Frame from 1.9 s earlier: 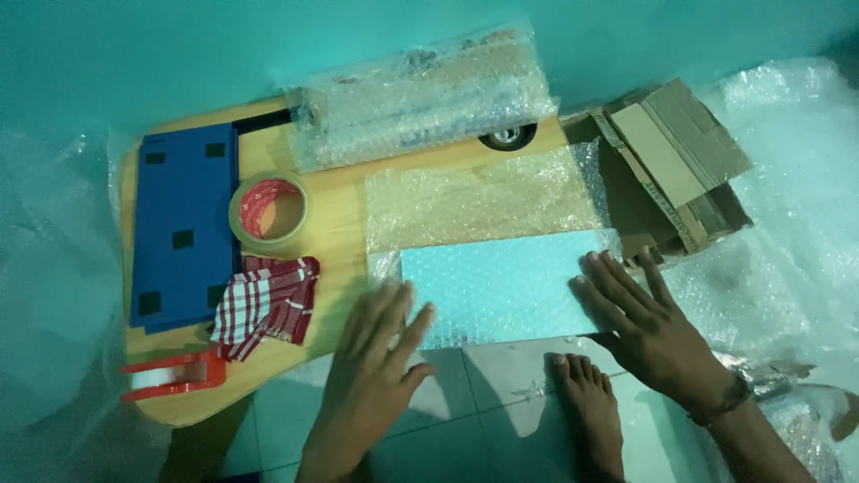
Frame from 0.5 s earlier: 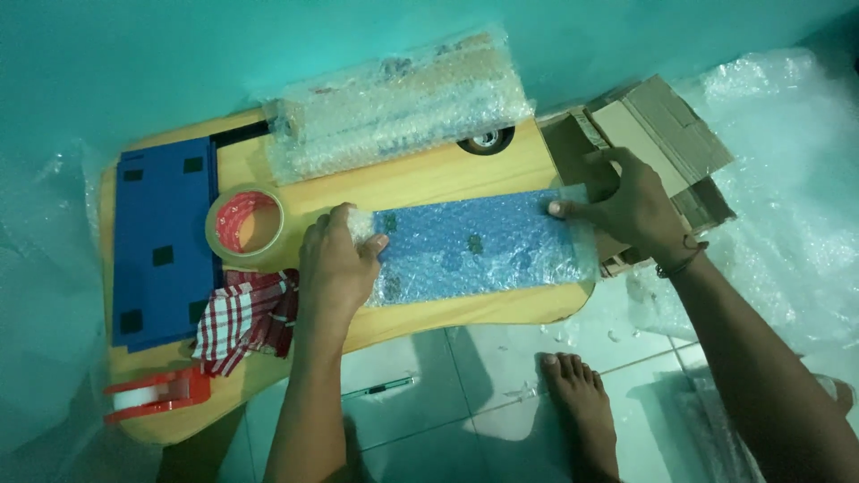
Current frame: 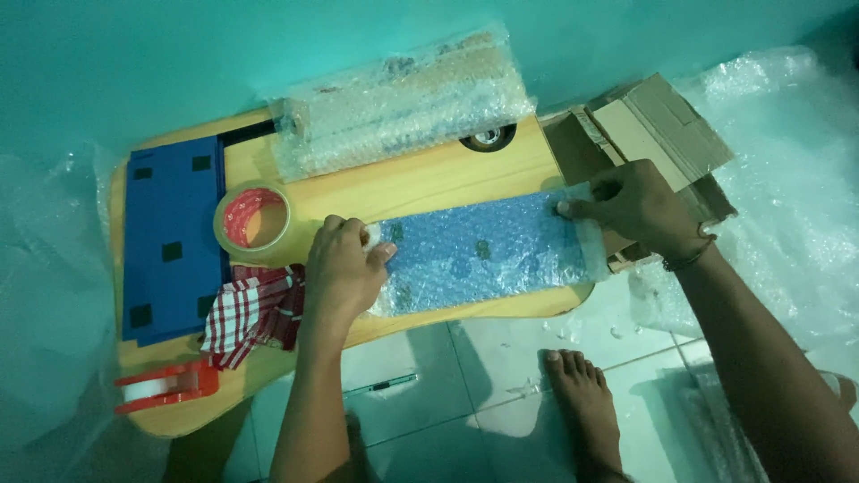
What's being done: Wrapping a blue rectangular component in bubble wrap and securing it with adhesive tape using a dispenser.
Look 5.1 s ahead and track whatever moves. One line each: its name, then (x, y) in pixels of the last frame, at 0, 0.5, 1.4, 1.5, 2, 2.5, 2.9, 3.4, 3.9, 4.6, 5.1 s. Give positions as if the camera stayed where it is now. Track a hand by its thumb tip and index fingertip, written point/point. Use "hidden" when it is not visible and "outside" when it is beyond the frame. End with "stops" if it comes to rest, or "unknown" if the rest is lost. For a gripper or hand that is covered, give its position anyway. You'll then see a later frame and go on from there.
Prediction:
blue rectangular panel in bubble wrap: (481, 252) (487, 242) (499, 312) (492, 302) (475, 284) (457, 274) stops
red tape dispenser: (168, 386) (168, 386) (168, 386) (168, 386) (168, 386) (168, 386) (168, 386) (168, 386) (168, 386) (153, 381) (313, 396)
left hand: (390, 244)/(365, 246) (379, 256)/(375, 226) (376, 363)/(394, 333) (376, 348)/(388, 325) (367, 347)/(375, 312) (448, 356)/(427, 290) (434, 333)/(423, 295) (426, 326)/(409, 285) (380, 370)/(354, 324) (168, 403)/(133, 354) (328, 419)/(312, 361)
right hand: (572, 205)/(583, 203) (598, 206)/(618, 215) (646, 330)/(632, 315) (629, 320)/(612, 310) (585, 349)/(589, 284) (490, 345)/(489, 268) (495, 331)/(501, 276) (489, 316)/(497, 267) (510, 326)/(526, 282) (491, 324)/(497, 298) (350, 428)/(345, 387)

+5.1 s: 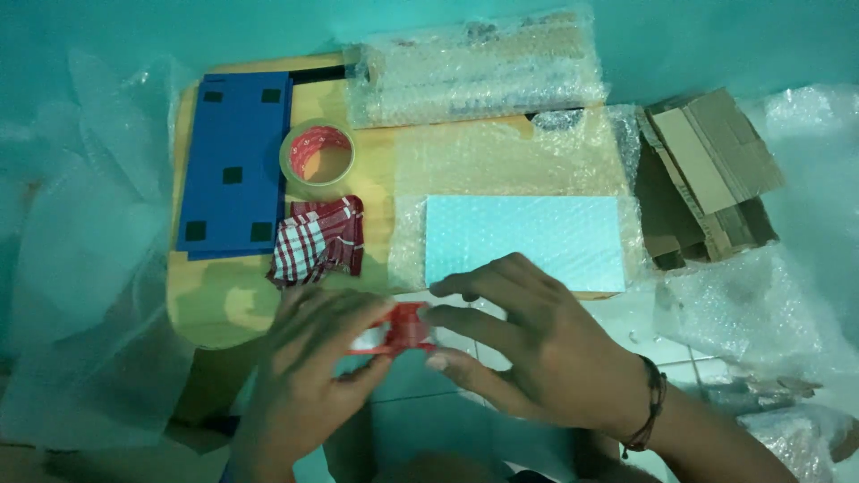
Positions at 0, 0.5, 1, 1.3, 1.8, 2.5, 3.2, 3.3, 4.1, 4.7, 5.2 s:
red tape dispenser: (392, 331) (438, 321) (443, 314) (442, 302) (450, 305) (461, 314) (459, 317) (454, 313) (457, 312) (341, 298) (230, 307)
left hand: (386, 361)/(386, 300) (439, 346)/(453, 306) (433, 325)/(452, 292) (423, 313)/(446, 278) (432, 316)/(450, 285) (446, 337)/(456, 292) (457, 342)/(445, 300) (452, 340)/(441, 294) (460, 335)/(436, 292) (354, 317)/(302, 287) (254, 320)/(198, 295)
right hand: (438, 362)/(432, 325) (456, 349)/(453, 331) (467, 341)/(485, 346) (494, 334)/(499, 329) (497, 332)/(497, 333) (515, 334)/(520, 337) (508, 333)/(530, 335) (504, 328)/(519, 327) (508, 320)/(523, 328) (600, 295)/(591, 312) (527, 325)/(526, 310)

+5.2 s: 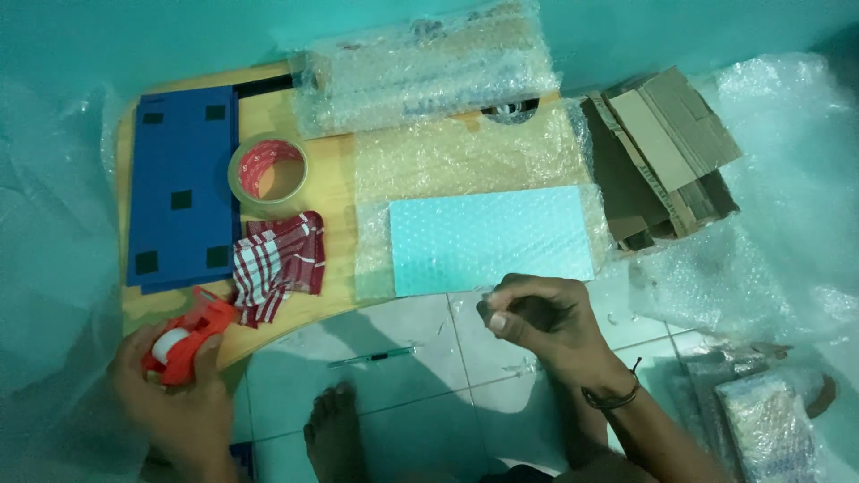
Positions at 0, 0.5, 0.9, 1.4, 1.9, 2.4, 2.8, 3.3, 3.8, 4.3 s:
strip of clear tape: (483, 301) (471, 308) (451, 317) (379, 302) (374, 310) (369, 313) (404, 300) (424, 275) (433, 285) (434, 289)
left hand: (218, 348)/(153, 329) (405, 372)/(373, 316) (452, 330)/(442, 312) (370, 315)/(358, 306) (362, 326)/(355, 314) (362, 332)/(354, 323) (395, 309)/(393, 284) (440, 336)/(429, 273) (446, 353)/(439, 284) (439, 355)/(443, 288)
right hand: (491, 328)/(489, 312) (476, 336)/(467, 305) (457, 344)/(461, 244) (468, 178)/(477, 147) (462, 163)/(457, 137) (483, 262)/(477, 236) (471, 312)/(474, 255) (471, 311)/(476, 260) (480, 280)/(482, 234) (461, 300)/(440, 251)

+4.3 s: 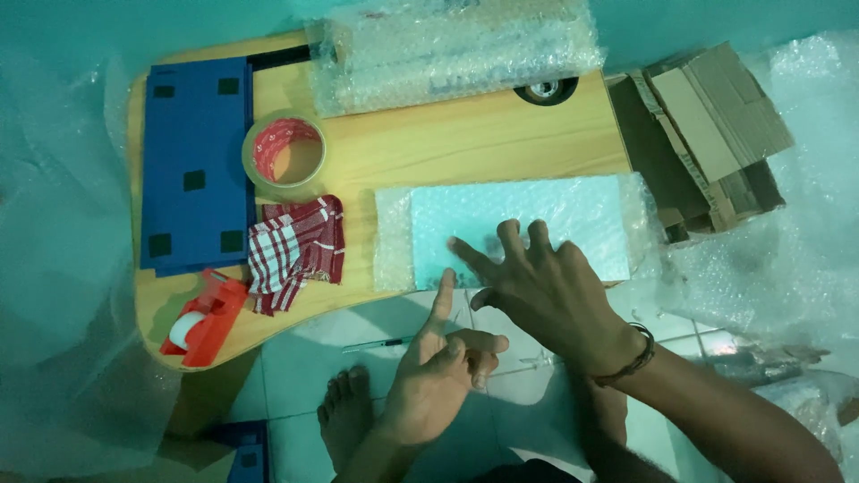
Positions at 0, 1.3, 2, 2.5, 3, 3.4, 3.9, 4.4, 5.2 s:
red tape dispenser: (205, 319) (205, 319) (205, 319) (205, 319) (205, 319) (213, 336) (418, 365) stops
left hand: (453, 345)/(457, 272) (443, 283)/(450, 275) (450, 304)/(453, 262) (428, 303)/(441, 287) (294, 391)/(274, 345) (242, 359)/(206, 334) (390, 399)/(405, 359) (371, 394)/(393, 352) (385, 401)/(393, 351)
right hand: (475, 286)/(456, 234) (468, 287)/(457, 231) (475, 294)/(464, 235) (571, 272)/(598, 230) (647, 261)/(659, 266) (563, 322)/(565, 322) (461, 390)/(457, 347) (480, 393)/(487, 386) (488, 381)/(508, 369)

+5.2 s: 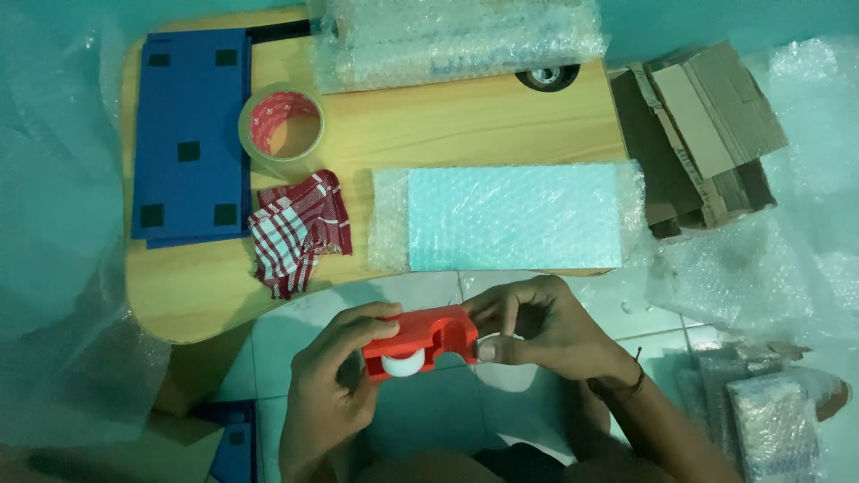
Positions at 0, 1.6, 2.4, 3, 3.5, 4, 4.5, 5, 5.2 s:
red tape dispenser: (419, 341) (224, 273) stops
strip of clear tape: hidden (616, 255) (593, 241) (598, 247) (601, 252) (598, 251) (596, 258) hidden hidden
right hand: (486, 360)/(507, 349) (619, 268)/(616, 257) (602, 238)/(653, 234) (611, 243)/(648, 241) (614, 246)/(649, 249) (608, 249)/(648, 260) (608, 254)/(653, 237) (599, 252)/(649, 224) (614, 238)/(659, 221)

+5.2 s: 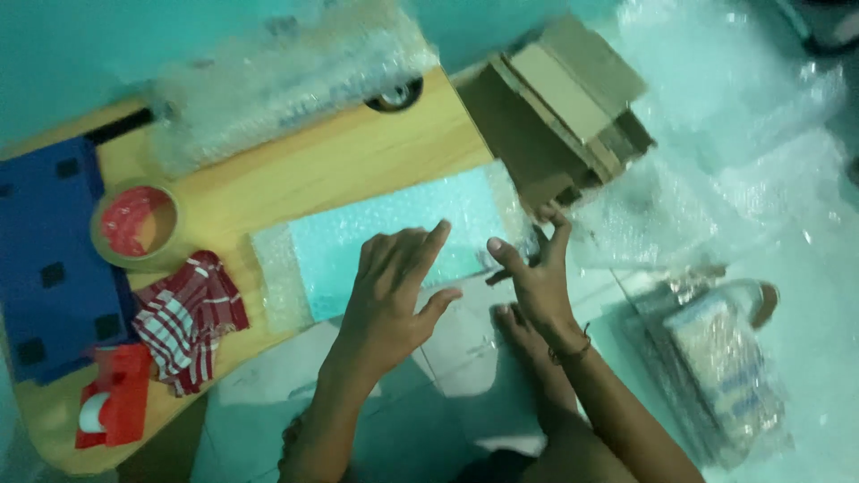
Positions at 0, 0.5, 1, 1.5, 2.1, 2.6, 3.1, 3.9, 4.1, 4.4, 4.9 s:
blue rectangular panel in bubble wrap: (399, 243) (403, 240) (421, 266) (409, 271) (410, 278) (373, 264) (353, 244) (360, 293) (369, 288) (381, 281) (394, 308)
left hand: (462, 288)/(452, 219) (368, 320)/(352, 279) (328, 400)/(303, 367) (300, 331)/(341, 329) (327, 320)/(352, 326) (325, 307)/(323, 326) (288, 255)/(243, 290) (258, 212)/(274, 208) (281, 212)/(296, 181) (311, 201)/(329, 174) (310, 213)/(337, 187)
right hand: (496, 242)/(541, 209) (482, 251)/(519, 209) (503, 291)/(520, 266) (508, 305)/(513, 309) (502, 335)/(500, 318) (470, 228)/(451, 194) (344, 164)/(373, 185) (349, 182)/(368, 217) (365, 189)/(347, 189) (392, 185)/(366, 171) (409, 195)/(360, 179)

